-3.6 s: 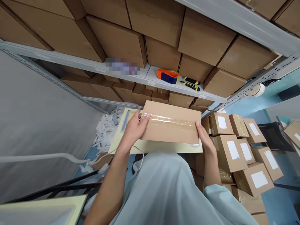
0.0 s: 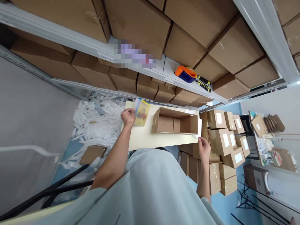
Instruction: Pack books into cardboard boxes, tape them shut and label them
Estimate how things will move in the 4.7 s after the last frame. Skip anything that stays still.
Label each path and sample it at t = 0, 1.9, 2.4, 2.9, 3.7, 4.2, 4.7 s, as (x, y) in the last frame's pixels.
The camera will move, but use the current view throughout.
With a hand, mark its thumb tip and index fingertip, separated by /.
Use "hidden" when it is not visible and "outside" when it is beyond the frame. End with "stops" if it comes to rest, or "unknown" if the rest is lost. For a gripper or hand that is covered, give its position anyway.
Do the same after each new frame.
brown cardboard box: (175, 122) (175, 122) (176, 125) (175, 124) (173, 123) (173, 123) (170, 125)
yellow book in plastic wrap: (142, 112) (181, 127) (186, 123) (186, 123) (186, 123) (186, 123) hidden
left hand: (134, 111)/(136, 110) (170, 124)/(170, 122) (162, 132)/(156, 127) (171, 132)/(169, 131) (175, 133)/(171, 117) (167, 126)/(160, 115) unknown
right hand: (200, 138)/(198, 138) (182, 123)/(181, 121) (194, 127)/(192, 121) (193, 127)/(190, 122) (187, 124)/(184, 127) (189, 117)/(190, 114) (183, 123)/(184, 122)

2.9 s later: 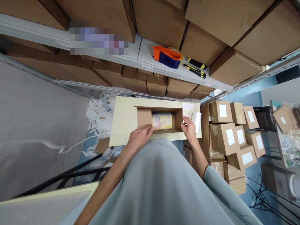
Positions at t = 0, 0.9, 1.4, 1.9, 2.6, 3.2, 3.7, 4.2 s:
brown cardboard box: (160, 119) (159, 118) (159, 118) (158, 120) (147, 116) (143, 117) stops
orange and blue tape dispenser: (167, 57) (167, 57) (167, 57) (167, 57) (167, 57) (161, 55) (151, 73) (137, 104)
left hand: (153, 129)/(154, 127) (158, 130)/(155, 111) (152, 122)/(144, 109) unknown
right hand: (182, 122)/(180, 117) (176, 119)/(174, 123) (179, 111)/(182, 107) (173, 118)/(176, 116) (162, 114)/(164, 113) (166, 62)/(166, 53) (146, 79)/(149, 75) (130, 117)/(135, 108)

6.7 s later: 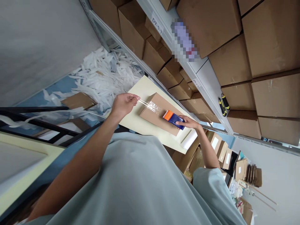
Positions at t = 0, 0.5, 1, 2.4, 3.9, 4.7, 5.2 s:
brown cardboard box: (160, 114) (161, 114) (166, 117) stops
orange and blue tape dispenser: (173, 119) (172, 120) (174, 122) (187, 133) (210, 84) stops
left hand: (139, 98)/(139, 99) (148, 102)/(145, 100) (150, 105)/(149, 103) (152, 107)/(150, 106) (163, 116)/(151, 101) (158, 107)/(151, 99) (162, 110)/(157, 96)
right hand: (175, 125)/(177, 123) (173, 126)/(176, 123) (173, 128)/(176, 126) (183, 137)/(183, 135) (175, 122)/(186, 124) (183, 124)/(186, 123) (181, 122)/(186, 121)

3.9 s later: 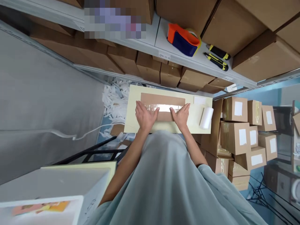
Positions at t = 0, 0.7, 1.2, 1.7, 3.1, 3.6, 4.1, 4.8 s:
brown cardboard box: (162, 108) (163, 108) (163, 108) (163, 108) (160, 109) (149, 107) stops
orange and blue tape dispenser: (184, 40) (184, 40) (184, 40) (184, 40) (184, 40) (184, 40) (180, 41) (176, 122)
left hand: (157, 107)/(139, 101) (148, 102)/(140, 98) (154, 102)/(143, 93) (138, 100)/(140, 100) (147, 123)/(145, 116) (141, 90)/(133, 73) (152, 91)/(154, 80) (149, 142)/(158, 137)
right hand: (172, 107)/(187, 103) (183, 105)/(188, 102) (181, 103)/(188, 99) (187, 105)/(185, 105) (175, 125)/(176, 120) (188, 71)/(194, 58) (186, 53)/(187, 41) (160, 141)/(166, 122)

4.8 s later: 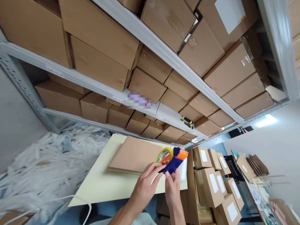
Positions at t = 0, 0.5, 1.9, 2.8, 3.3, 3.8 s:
orange and blue tape dispenser: (172, 160) (179, 165) (172, 176) (164, 171) (166, 173) (154, 184)
left hand: (160, 172)/(168, 165) (176, 177)/(175, 164) (145, 189)/(146, 189) (140, 173)/(141, 172) (148, 168)/(136, 171) (149, 166)/(139, 165)
right hand: (166, 171)/(167, 159) (177, 181)/(174, 172) (175, 183)/(176, 178) (165, 180)/(166, 176) (165, 181)/(166, 179) (157, 192)/(158, 189)

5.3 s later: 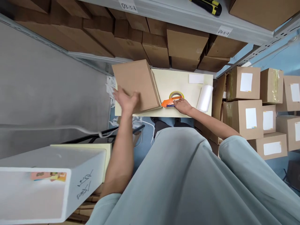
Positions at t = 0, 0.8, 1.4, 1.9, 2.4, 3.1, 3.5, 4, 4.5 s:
brown cardboard box: (136, 86) (140, 91) (139, 98) (139, 97) (126, 94) (133, 94) (135, 92) (138, 90) (135, 91)
orange and blue tape dispenser: (172, 101) (165, 115) (182, 92) (173, 84) (167, 103) (178, 111) (184, 87) (173, 83) (170, 99)
left hand: (142, 89)/(128, 80) (154, 102)/(144, 88) (150, 112)/(145, 97) (148, 112)/(144, 98) (143, 78)/(133, 74) (157, 98)/(155, 92) (158, 99)/(156, 94) (159, 106)/(159, 101) (149, 82)/(143, 76)
right hand: (178, 105)/(176, 103) (171, 120)/(167, 118) (186, 96)/(185, 93) (177, 90)/(176, 87) (170, 107)/(168, 105) (183, 113)/(179, 111) (189, 93)/(188, 93) (177, 89)/(175, 86) (173, 104)/(168, 101)

